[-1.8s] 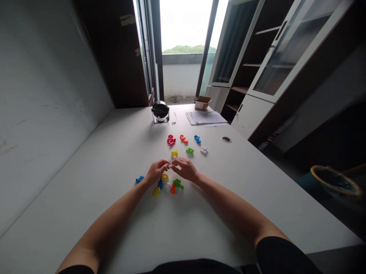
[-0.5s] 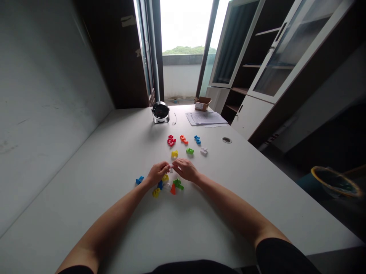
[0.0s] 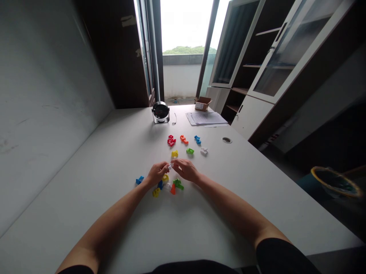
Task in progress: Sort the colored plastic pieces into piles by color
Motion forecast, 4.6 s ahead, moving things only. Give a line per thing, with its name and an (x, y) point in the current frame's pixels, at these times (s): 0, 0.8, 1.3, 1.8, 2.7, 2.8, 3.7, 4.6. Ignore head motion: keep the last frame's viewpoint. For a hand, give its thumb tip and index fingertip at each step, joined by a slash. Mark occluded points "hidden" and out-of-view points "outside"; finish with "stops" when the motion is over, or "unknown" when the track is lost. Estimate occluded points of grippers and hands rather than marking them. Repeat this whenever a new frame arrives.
white plastic piece: (170, 167) (172, 166) (173, 164) (172, 164) (171, 164) (172, 164) (169, 163) (206, 149)
left hand: (169, 165)/(170, 171) (169, 166)/(170, 171) (171, 168)/(172, 166) (170, 166)/(171, 167) (170, 168)/(171, 167) (171, 169)/(170, 170) (167, 165)/(167, 169) (173, 179)/(175, 174)
right hand: (173, 167)/(172, 165) (172, 169)/(174, 167) (172, 167)/(177, 168) (174, 166)/(177, 168) (173, 167)/(177, 168) (173, 167)/(177, 168) (173, 167)/(170, 161) (203, 149)/(207, 146)

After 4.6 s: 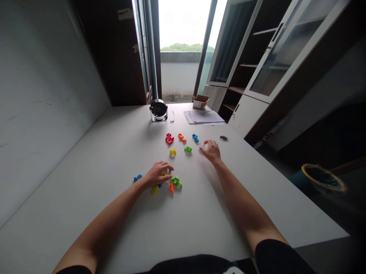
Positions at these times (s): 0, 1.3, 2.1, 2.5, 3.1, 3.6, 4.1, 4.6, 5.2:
green plastic piece: (175, 180) (175, 173) (171, 163) stops
left hand: (172, 176)/(174, 172) (172, 174)/(172, 173) (169, 165)/(169, 165) (168, 163)/(169, 164) (169, 165)/(170, 165) (170, 166)/(170, 167) (168, 164)/(169, 167) (169, 164)/(169, 167) (169, 164)/(168, 170)
right hand: (201, 147)/(205, 144) (180, 157)/(179, 159) (173, 167)/(173, 165) (172, 168)/(171, 162) (171, 168)/(175, 166) (172, 168)/(176, 167) (171, 170)/(171, 163) stops

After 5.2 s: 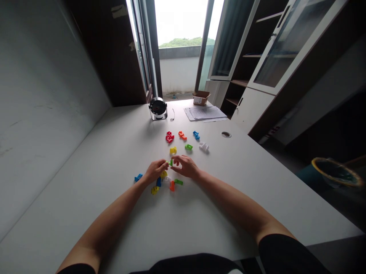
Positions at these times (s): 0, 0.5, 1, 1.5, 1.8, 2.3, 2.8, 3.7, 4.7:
green plastic piece: (171, 163) (171, 163) (171, 163) (172, 163) (172, 163) (185, 148) stops
green plastic piece: (179, 182) (179, 182) (179, 182) (179, 182) (179, 182) (179, 182) (179, 182) (178, 179) (170, 164)
left hand: (168, 163)/(168, 169) (169, 165)/(170, 164) (169, 164)/(170, 166) (169, 164)/(170, 168) (168, 164)/(169, 169) (170, 168)/(172, 169) (170, 169)/(172, 171) (176, 178)/(177, 178) (169, 163)/(171, 162)
right hand: (171, 168)/(172, 161) (171, 168)/(171, 162) (172, 166)/(172, 164) (172, 167)/(171, 160) (172, 167)/(171, 161) (184, 153)/(187, 150) (187, 152)/(192, 150) (190, 151)/(191, 149) (174, 166)/(173, 164)

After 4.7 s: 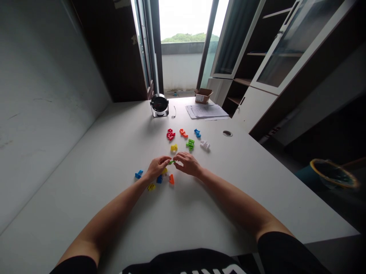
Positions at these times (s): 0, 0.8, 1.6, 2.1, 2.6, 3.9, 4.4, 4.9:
green plastic piece: (172, 161) (171, 162) (171, 162) (172, 162) (172, 161) (181, 150) (192, 144) (192, 144)
left hand: (170, 160)/(172, 159) (170, 160)/(170, 162) (169, 160)/(171, 159) (169, 160)/(171, 160) (171, 162)/(172, 160) (170, 163)/(172, 160) (170, 179)/(176, 175) (171, 180)/(176, 178)
right hand: (176, 163)/(174, 162) (175, 163)/(175, 164) (173, 164)/(176, 163) (174, 165)/(176, 164) (174, 163)/(177, 164) (184, 152)/(183, 151) (192, 147)/(194, 146) (192, 147)/(192, 146)

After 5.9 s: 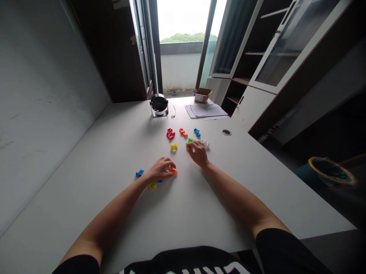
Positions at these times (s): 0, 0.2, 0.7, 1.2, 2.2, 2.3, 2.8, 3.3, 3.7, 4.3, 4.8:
orange plastic piece: (173, 171) (173, 171) (174, 165) (173, 161) stops
left hand: (174, 173)/(175, 170) (174, 172)/(174, 170) (173, 166)/(173, 165) (172, 161)/(173, 162) (171, 163)/(173, 161) (171, 163)/(173, 162) (171, 161)/(172, 161) stops
right hand: (189, 147)/(188, 148) (187, 148)/(186, 150) (183, 153)/(181, 154) (175, 163)/(175, 160) (173, 167)/(176, 163) (173, 166)/(177, 164) (174, 163)/(175, 161) stops

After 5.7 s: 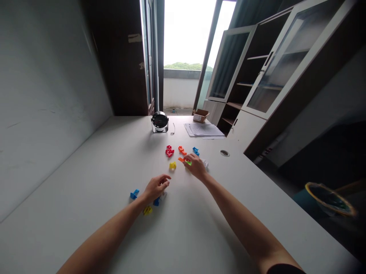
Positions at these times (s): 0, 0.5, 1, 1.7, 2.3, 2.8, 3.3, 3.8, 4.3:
orange plastic piece: (182, 160) (183, 148) stops
white plastic piece: (164, 196) (164, 196) (163, 189) (162, 181) (162, 178) (164, 181) (167, 177) (168, 178) (169, 180)
left hand: (169, 182)/(171, 180) (170, 183)/(172, 183) (168, 190)/(173, 189) (164, 184)/(166, 178) (163, 181)/(163, 176) (163, 182)/(165, 178) (163, 179)/(165, 177) (166, 179)/(167, 175) (168, 182)/(169, 180)
right hand: (184, 162)/(184, 160) (186, 146)/(185, 146) (186, 146)/(184, 145) (182, 164)/(181, 166) (173, 180)/(172, 182) (173, 179)/(172, 182) (171, 181)/(169, 175) (170, 182)/(170, 178) (170, 180)/(172, 181)

